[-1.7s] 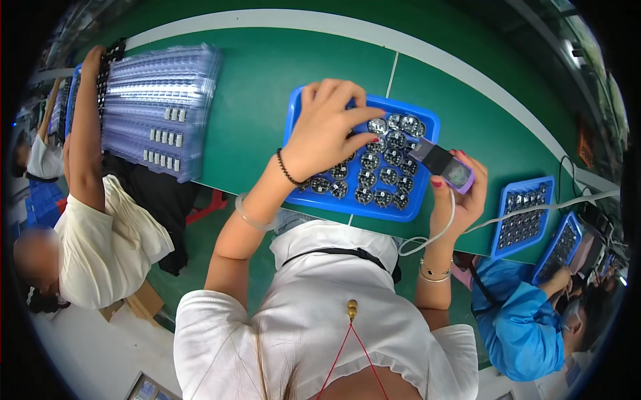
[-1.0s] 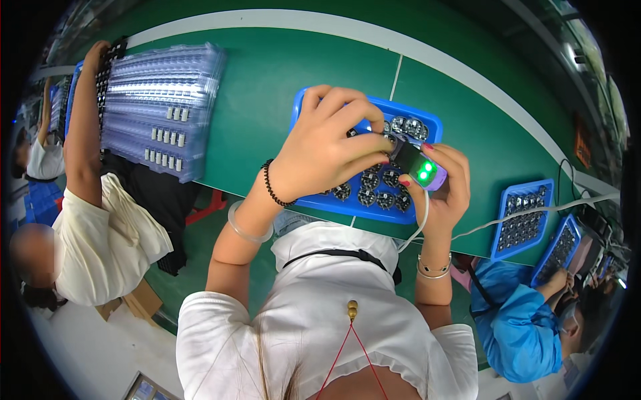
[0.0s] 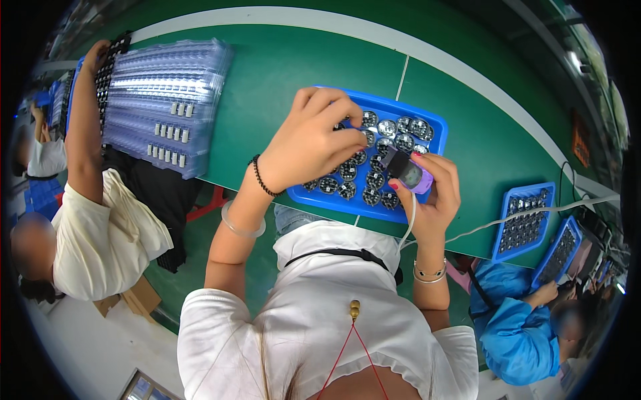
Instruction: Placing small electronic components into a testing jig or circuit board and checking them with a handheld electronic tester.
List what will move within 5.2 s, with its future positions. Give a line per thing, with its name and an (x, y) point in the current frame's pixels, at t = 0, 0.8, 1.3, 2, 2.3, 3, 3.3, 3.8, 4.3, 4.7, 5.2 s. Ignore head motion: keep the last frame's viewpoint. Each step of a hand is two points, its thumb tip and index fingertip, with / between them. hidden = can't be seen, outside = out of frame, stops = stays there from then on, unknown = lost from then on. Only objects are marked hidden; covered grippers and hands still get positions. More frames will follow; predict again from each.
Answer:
purple handheld tester with white cable: (406, 170) (437, 172) (447, 205) (429, 204) (452, 201) (439, 201) (425, 189) (436, 187) (399, 199) (394, 196) (395, 196)
small round circuit component: hidden hidden (358, 155) (395, 185) (395, 179) (413, 186) (390, 175) (363, 149) stops
small round circuit component: hidden hidden hidden hidden hidden hidden hidden hidden (349, 173) (344, 181) (363, 184)
left hand: (352, 149)/(357, 143) (360, 149)/(361, 142) (347, 167)/(350, 157) (380, 195)/(384, 188) (377, 190)/(381, 183) (398, 199)/(406, 194) (376, 186)/(378, 180) (357, 164)/(357, 152) (337, 181)/(342, 178) (330, 192)/(334, 187) (359, 199)/(363, 188)
right hand: (389, 183)/(414, 156) (422, 184)/(452, 161) (432, 197)/(445, 185) (408, 193)/(411, 185) (434, 184)/(439, 180) (435, 237)/(445, 186) (404, 203)/(434, 176) (421, 202)/(450, 172) (376, 217)/(400, 184) (370, 214)/(394, 180) (368, 215)/(397, 179)

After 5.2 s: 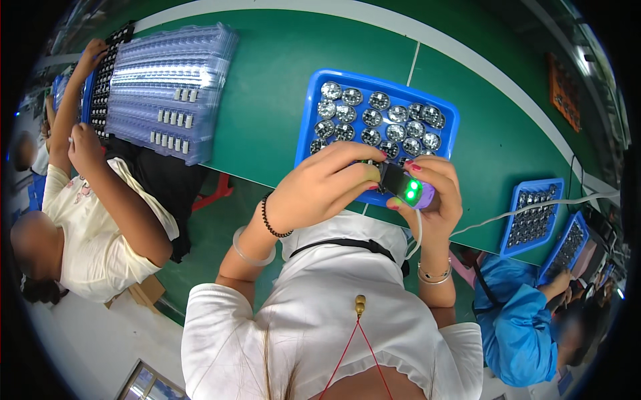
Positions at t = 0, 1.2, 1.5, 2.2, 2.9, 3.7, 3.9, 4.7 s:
purple handheld tester with white cable: (406, 186) (432, 185) (415, 192) (421, 208) (416, 204) (503, 164) (510, 169) (495, 249)
orange jig board with components: (565, 93) (565, 93) (565, 93) (565, 93) (565, 93) (565, 93) (565, 93) (537, 54)
small round circuit component: hidden (358, 176) (361, 184) (380, 211) (381, 191) (354, 178) (353, 177) hidden
left hand: (369, 188)/(373, 177) (353, 186)/(351, 166) (344, 194)/(351, 182) (363, 203)/(381, 203) (369, 204)/(382, 182) (347, 192)/(350, 184) (343, 196)/(347, 182) (475, 35)/(477, 25)
right hand: (378, 206)/(408, 169) (414, 206)/(449, 170) (395, 215)/(425, 177) (411, 240)/(428, 187) (391, 227)/(416, 188) (512, 153)/(515, 143) (519, 144)/(518, 145) (499, 235)/(511, 245)

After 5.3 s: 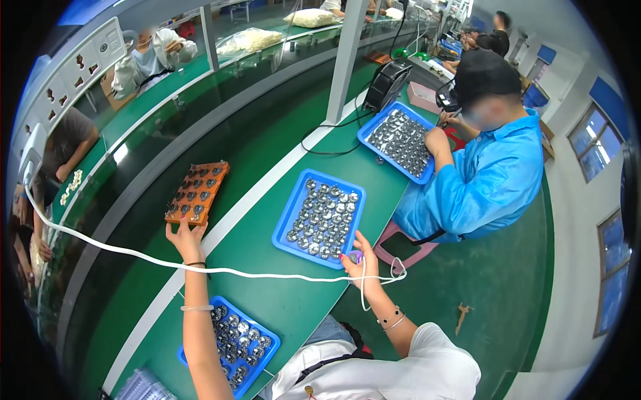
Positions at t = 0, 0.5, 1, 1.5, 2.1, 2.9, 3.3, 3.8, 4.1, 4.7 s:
purple handheld tester with white cable: (354, 258) (337, 260) (328, 254) (337, 251) (279, 361) hidden hidden hidden (239, 367) (231, 365)
orange jig board with components: (197, 193) (197, 199) (255, 222) (259, 233) (250, 245) stops
blue tray of round components: (320, 218) (294, 227) (296, 222) (280, 218) (253, 248) stops
small round circuit component: hidden hidden hidden hidden hidden hidden hidden hidden (226, 389) (241, 380)
left hand: (184, 216)/(173, 217) (192, 222)/(188, 214) (272, 247)/(251, 244) (289, 250)/(269, 232) (244, 387)/(230, 379) (244, 387)/(231, 378) (242, 390)/(227, 382) (242, 392)/(234, 393) (244, 395)/(225, 391) (253, 386)/(230, 374)
right hand: (341, 258)/(358, 232) (323, 262)/(334, 232) (310, 251)/(316, 222) (320, 240)/(326, 215) (273, 355)/(258, 332) (256, 372)/(249, 370) (247, 377)/(239, 373) (240, 376)/(237, 375) (238, 370)/(234, 369) (225, 354)/(230, 350)

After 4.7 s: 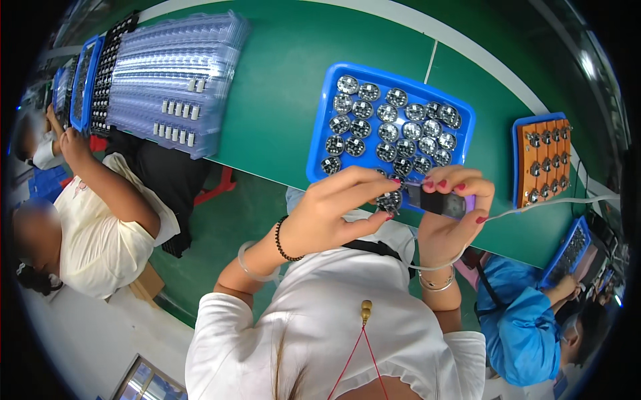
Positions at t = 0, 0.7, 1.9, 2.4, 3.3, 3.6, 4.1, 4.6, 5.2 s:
purple handheld tester with white cable: (441, 202) (404, 201) (403, 180) (434, 162) (410, 163) (446, 151) (422, 144) (448, 143) (432, 129)
small round circuit component: (389, 200) (369, 189) hidden hidden hidden hidden hidden hidden hidden
small round circuit component: hidden hidden hidden (358, 150) (361, 139) (362, 136) hidden hidden hidden
left hand: (383, 216)/(395, 183) (370, 206)/(374, 193) (364, 176)/(366, 168) (354, 162)/(354, 157) unknown
right hand: (485, 214)/(455, 188) (392, 214)/(416, 188) (393, 194)/(411, 168) (419, 183)/(450, 155) (403, 176)/(420, 151) (442, 167)/(480, 145) (413, 161)/(440, 131) (436, 160)/(474, 136) (422, 143)/(448, 113)

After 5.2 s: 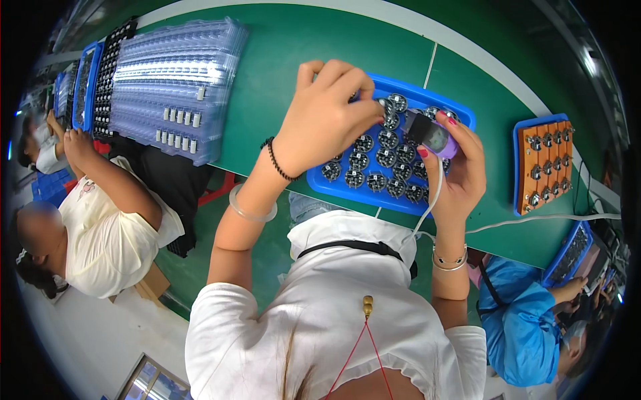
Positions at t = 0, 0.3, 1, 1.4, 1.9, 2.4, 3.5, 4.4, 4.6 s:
purple handheld tester with white cable: (430, 135) (427, 139) (422, 128) (401, 128) (421, 125) (437, 118) (396, 121) (411, 132) (415, 130)
small round circuit component: (384, 108) (398, 124) hidden hidden hidden hidden hidden hidden hidden
small round circuit component: hidden hidden (346, 91) (370, 116) (368, 118) (363, 100) hidden hidden hidden
small round circuit component: hidden hidden hidden hidden hidden hidden (349, 117) (368, 118) (367, 115)
left hand: (373, 120)/(376, 111) (388, 134)/(386, 128) (336, 99)/(337, 91) (366, 131)/(367, 124) (374, 134)/(386, 111) (348, 106)/(360, 96) (364, 141)/(377, 71) (358, 134)/(363, 123) (353, 126)/(357, 116)
right hand: (420, 149)/(446, 119) (418, 154)/(443, 123) (414, 146)/(444, 115) (391, 144)/(412, 111) (420, 145)/(452, 105) (449, 132)/(472, 100) (386, 142)/(414, 97) (401, 152)/(434, 118) (409, 150)/(444, 115)

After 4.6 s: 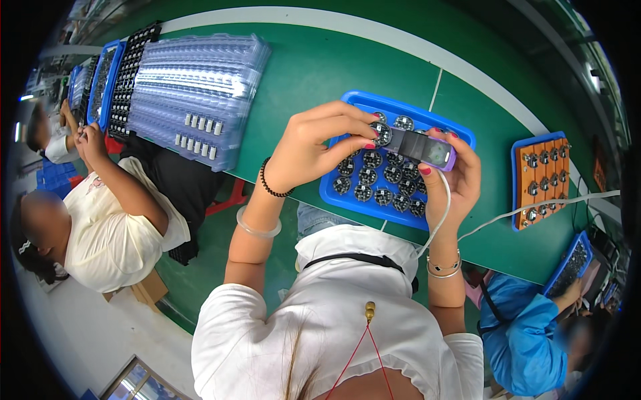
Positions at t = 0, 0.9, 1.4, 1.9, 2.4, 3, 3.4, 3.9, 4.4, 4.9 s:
purple handheld tester with white cable: (422, 148) (436, 135) (434, 147) (430, 149) (427, 146) (416, 155) (408, 162) (398, 171) (459, 156) (445, 164)
small round circuit component: (380, 134) (360, 109) (362, 116) hidden hidden hidden hidden hidden hidden hidden
small round circuit component: hidden hidden hidden hidden hidden hidden hidden (361, 172) (407, 160) (400, 168)
left hand: (367, 143)/(371, 134) (351, 117)/(352, 111) (342, 123)/(349, 115) (357, 152)/(360, 141) (357, 153)/(357, 145) (329, 154)/(354, 142) (329, 152)/(353, 141) (352, 184)/(374, 157) (397, 180)/(414, 146) (399, 184)/(413, 159)
right hand: (416, 166)/(447, 135) (434, 150)/(464, 126) (430, 164)/(459, 136) (425, 164)/(451, 137) (414, 150)/(412, 133) (359, 129)/(353, 125) (362, 129)/(357, 125) (374, 181)/(369, 169) (435, 170)/(471, 129) (427, 178)/(457, 138)

